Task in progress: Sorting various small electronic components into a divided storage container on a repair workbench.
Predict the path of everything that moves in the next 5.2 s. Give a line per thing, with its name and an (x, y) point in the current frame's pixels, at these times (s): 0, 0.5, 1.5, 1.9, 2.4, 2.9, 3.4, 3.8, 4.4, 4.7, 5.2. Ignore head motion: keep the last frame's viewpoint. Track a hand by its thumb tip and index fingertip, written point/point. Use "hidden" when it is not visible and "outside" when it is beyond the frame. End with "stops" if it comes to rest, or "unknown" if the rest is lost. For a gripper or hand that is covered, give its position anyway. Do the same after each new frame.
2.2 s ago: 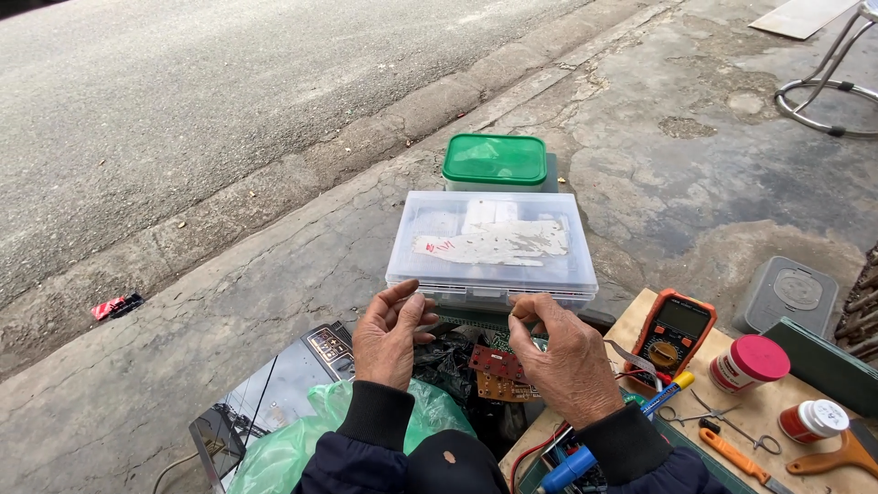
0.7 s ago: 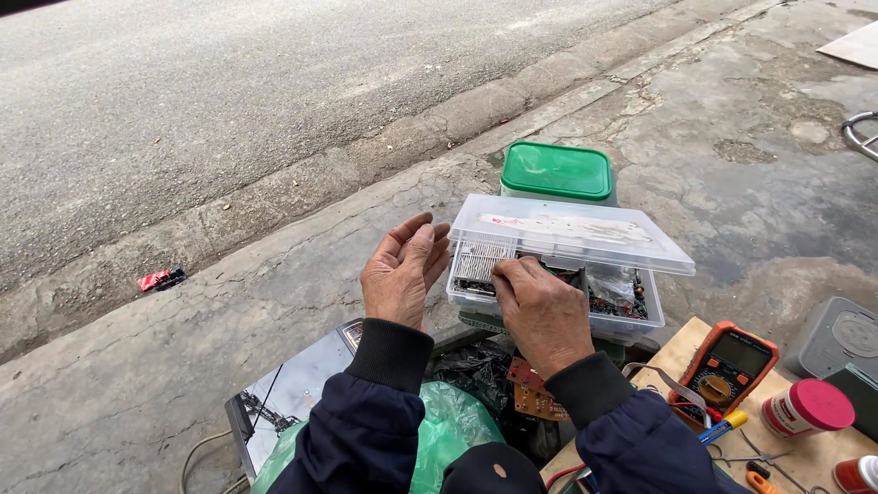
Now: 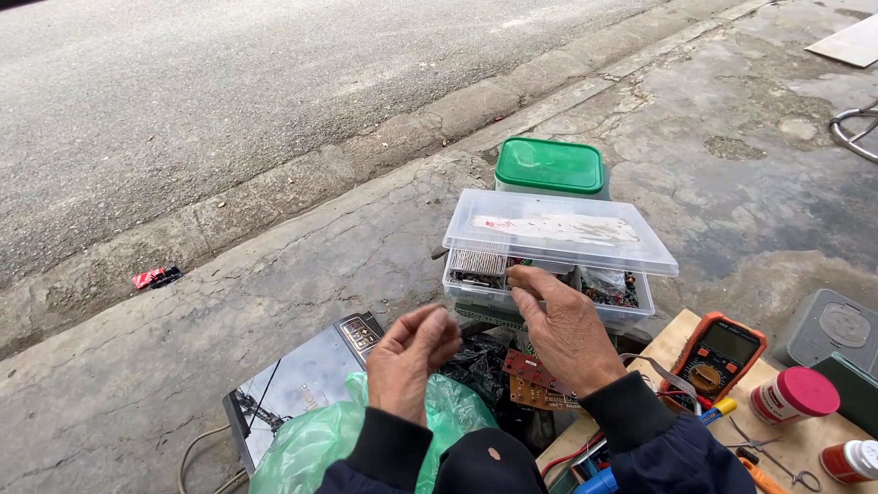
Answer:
tiny dark electronic component: (510, 279) outside outside outside outside outside outside outside outside outside outside
left hand: (444, 320)/(444, 310) outside outside outside outside outside outside outside outside outside outside
right hand: (516, 294)/(507, 274) outside outside outside outside outside outside outside outside stops

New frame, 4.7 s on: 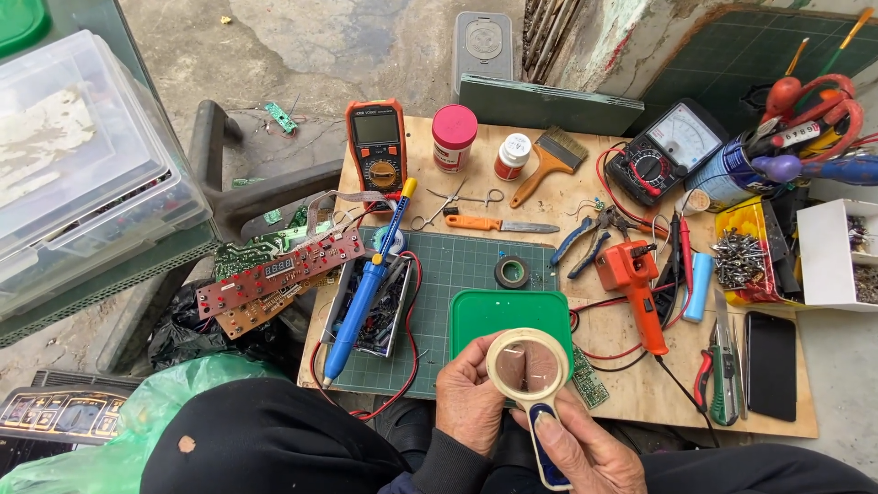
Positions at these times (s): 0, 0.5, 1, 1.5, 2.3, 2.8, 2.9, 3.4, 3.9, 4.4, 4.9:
magnifying glass with blue and cream handle: (535, 391) (535, 391) (534, 389) (535, 390) (536, 389) (537, 388) (537, 388) (619, 369) hidden hidden hidden
tiny dark electronic component: (525, 365) (525, 365) (526, 363) (526, 364) (525, 363) (525, 363) (526, 363) (511, 344) hidden hidden hidden
left hand: (523, 354)/(519, 338) (522, 354)/(520, 339) (522, 351)/(522, 339) (522, 352)/(521, 339) (522, 352)/(524, 338) (523, 352)/(522, 337) (523, 352)/(522, 336) (509, 351)/(506, 347) (515, 356)/(514, 348) (487, 352)/(493, 349) (465, 354)/(471, 351)
right hand: (538, 420)/(527, 380) (538, 420)/(529, 379) (539, 420)/(527, 383) (537, 421)/(525, 384) (540, 420)/(532, 384) (540, 420)/(533, 382) (539, 419)/(532, 381) (623, 379)/(608, 387) (582, 330)/(579, 324) (495, 250)/(504, 257) (498, 251)/(507, 262)

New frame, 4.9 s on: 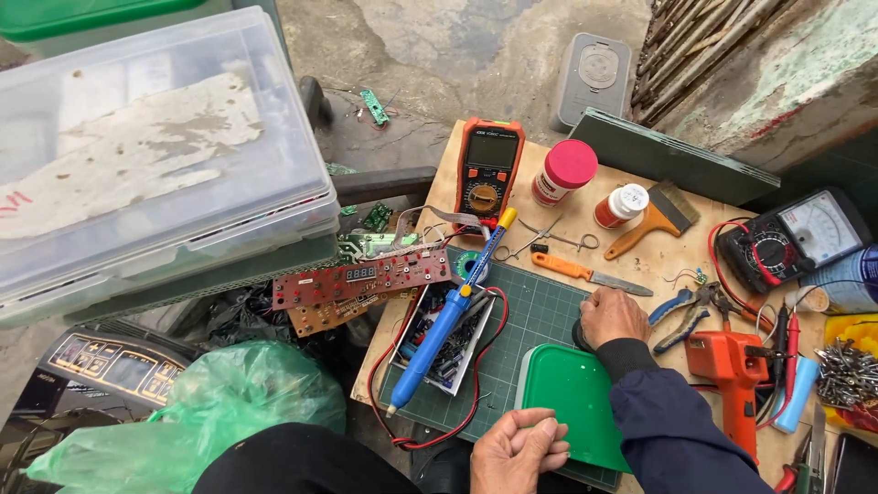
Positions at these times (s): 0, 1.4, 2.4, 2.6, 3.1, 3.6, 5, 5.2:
shallow container with green lid: (573, 405) (573, 405) (573, 405) (573, 405) (573, 405) (597, 406) (596, 337) (596, 337)
tiny dark electronic component: hidden (554, 446) (617, 437) (641, 408) (714, 320) (666, 322) hidden hidden
left hand: (550, 420)/(553, 415) (546, 448)/(549, 434) (611, 461)/(615, 442) (543, 464)/(546, 434) (712, 341)/(692, 304) (656, 335)/(651, 313) (301, 383)/(299, 368) (244, 392)/(244, 376)
right hand: (584, 302)/(592, 316) (564, 458)/(567, 450) outside/(601, 419) outside/(783, 463) outside (668, 458)/(667, 398) (702, 447)/(680, 425) (718, 437)/(693, 419)

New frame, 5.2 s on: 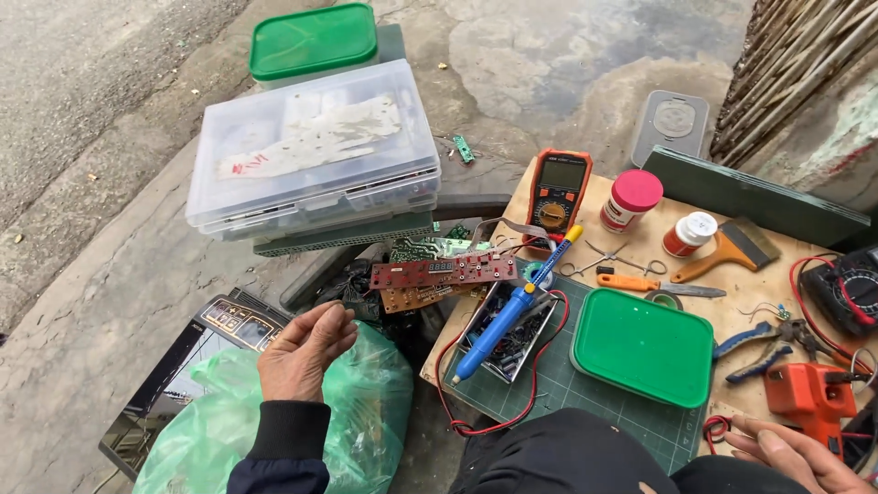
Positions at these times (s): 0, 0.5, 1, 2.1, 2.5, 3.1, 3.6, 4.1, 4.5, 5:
white two-compartment parts tray: outside outside outside outside outside outside outside (870, 484) (705, 389) (691, 376)
left hand: (341, 314)/(340, 308) (406, 347)/(406, 335) (511, 335)/(510, 330) (528, 321)/(528, 314) (679, 311)/(688, 300) (721, 341)/(712, 340) (698, 303)/(685, 301) (770, 369)/(766, 365) (695, 367)/(694, 363) (651, 345)/(640, 334)
right hand: (760, 441)/(737, 426) (823, 408)/(802, 379) (667, 391)/(667, 361) (619, 384)/(636, 365) (762, 395)/(732, 374) outside outside outside (774, 428)/(754, 454) (753, 407)/(751, 436)

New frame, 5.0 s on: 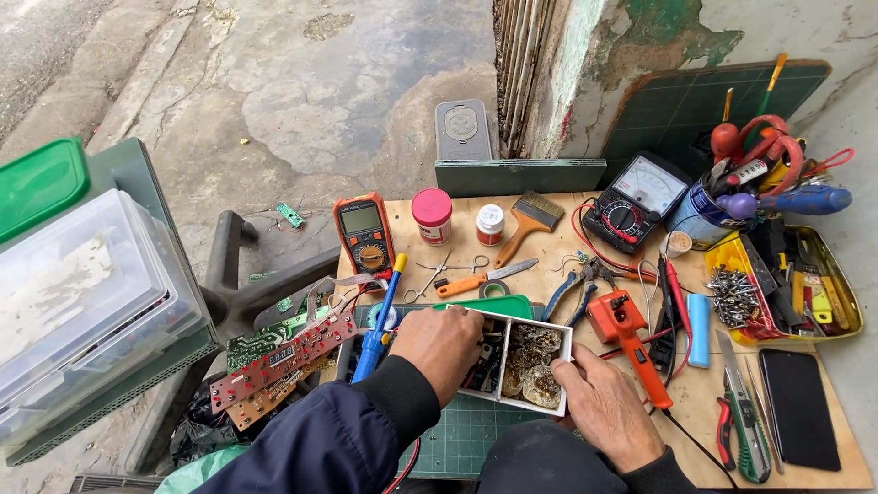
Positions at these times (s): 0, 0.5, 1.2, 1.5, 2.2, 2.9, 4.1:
clear plastic organizer box with hinged lid: (80, 305) (80, 305) (80, 305) (80, 305) (80, 305) (80, 317) (22, 325)
white two-compartment parts tray: (508, 360) (494, 349) (477, 334) stops
small round metal component: hidden (472, 300) (326, 347) (334, 370) (189, 408) (75, 414) hidden
left hand: (476, 345)/(463, 340) (469, 307)/(457, 304) (314, 343)/(334, 328) (324, 364)/(339, 352) (177, 416)/(181, 397) (72, 422)/(80, 388) (39, 378)/(4, 381)
right hand: (561, 362)/(570, 386) (545, 351)/(549, 371) (522, 326)/(514, 335) (523, 311)/(532, 301) (296, 326)/(308, 329) (116, 281)/(124, 276) outside/(24, 213)

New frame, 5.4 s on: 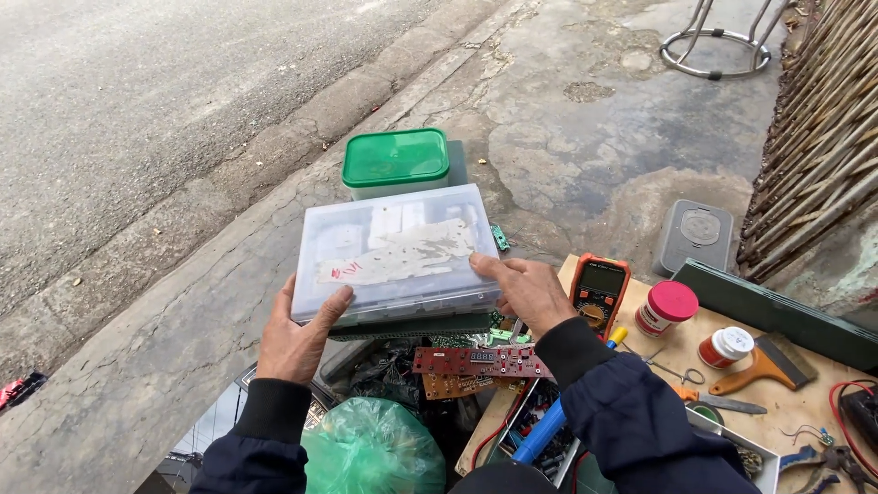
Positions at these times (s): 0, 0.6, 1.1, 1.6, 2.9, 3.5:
left hand: (356, 291)/(297, 275) (357, 294)/(297, 264) (808, 452)/(737, 487) (625, 454)/(609, 432) (648, 433)/(625, 410) outside
right hand: (475, 258)/(492, 269) (542, 320)/(554, 335) outside outside outside outside

